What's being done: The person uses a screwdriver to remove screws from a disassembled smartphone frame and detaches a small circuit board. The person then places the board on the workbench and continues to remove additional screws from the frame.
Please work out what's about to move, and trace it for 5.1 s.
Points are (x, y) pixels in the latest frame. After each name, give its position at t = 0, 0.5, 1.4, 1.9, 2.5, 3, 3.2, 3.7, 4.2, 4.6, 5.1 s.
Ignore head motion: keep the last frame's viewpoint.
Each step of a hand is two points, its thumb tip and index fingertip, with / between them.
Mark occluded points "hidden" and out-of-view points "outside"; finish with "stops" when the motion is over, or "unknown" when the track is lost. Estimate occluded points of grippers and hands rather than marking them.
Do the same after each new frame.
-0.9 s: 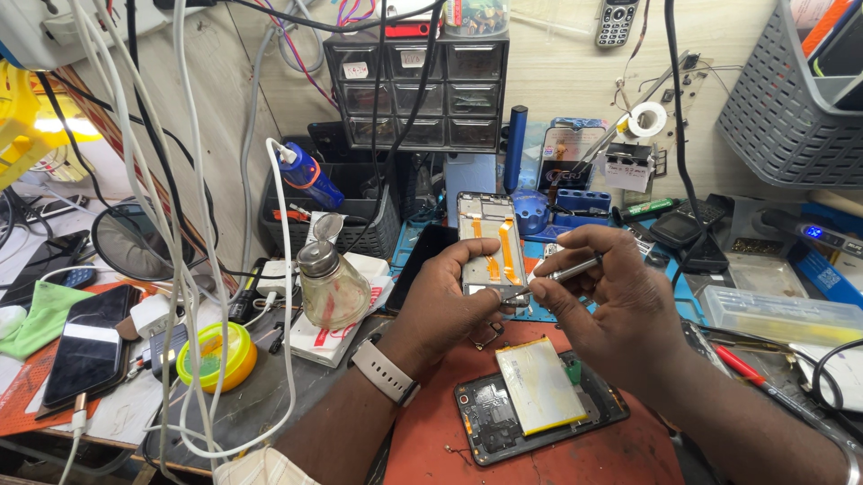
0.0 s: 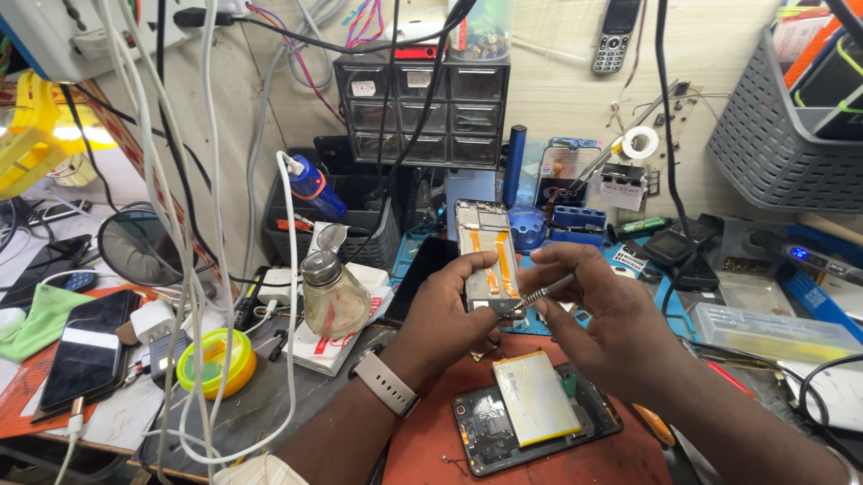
smartphone frame with orange flex cables: (487, 256) (485, 259) (485, 256) (492, 249) (471, 247) (467, 247) (467, 248) stops
silver precision screwdriver: (547, 290) (539, 294) (535, 297) (545, 276) (568, 284) (510, 370) (513, 367) (511, 372) (515, 364) (521, 348) (513, 360)
left hand: (492, 317)/(497, 261) (492, 313)/(494, 261) (486, 312)/(493, 257) (486, 313)/(494, 244) (477, 302)/(475, 241) (474, 298)/(472, 241) (475, 298)/(474, 243) (476, 297)/(483, 252) (476, 304)/(486, 255) stops
right hand: (538, 310)/(537, 263) (534, 318)/(539, 270) (529, 310)/(535, 268) (550, 281)/(557, 263) (562, 292)/(568, 259) (513, 384)/(504, 358) (517, 378)/(508, 352) (515, 386)/(503, 355) (516, 372)/(509, 340) (521, 360)/(515, 333) (513, 376)/(507, 347)

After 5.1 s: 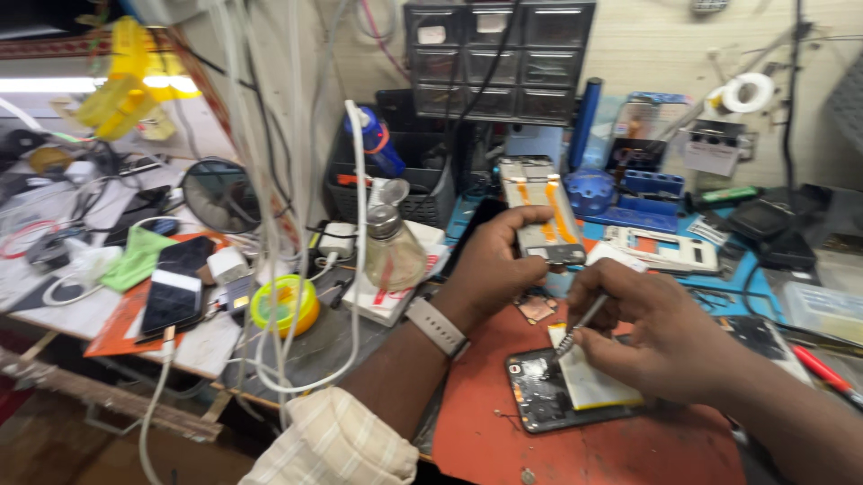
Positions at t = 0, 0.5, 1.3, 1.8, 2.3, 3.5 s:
smartphone frame with orange flex cables: (541, 212) (541, 213) (545, 216) (547, 217) (562, 228) (536, 214)
silver precision screwdriver: (580, 325) (592, 308) (579, 330) (585, 319) (644, 255) (639, 261)
left hand: (545, 265)/(557, 214) (548, 264)/(558, 216) (560, 253)/(557, 219) (537, 239)/(560, 220) (541, 266)/(567, 231) (529, 248)/(541, 218)
right hand: (579, 341)/(574, 311) (594, 322)/(592, 288) (582, 336)/(574, 312) (586, 328)/(583, 302) (634, 265)/(650, 234) (622, 270)/(644, 248)

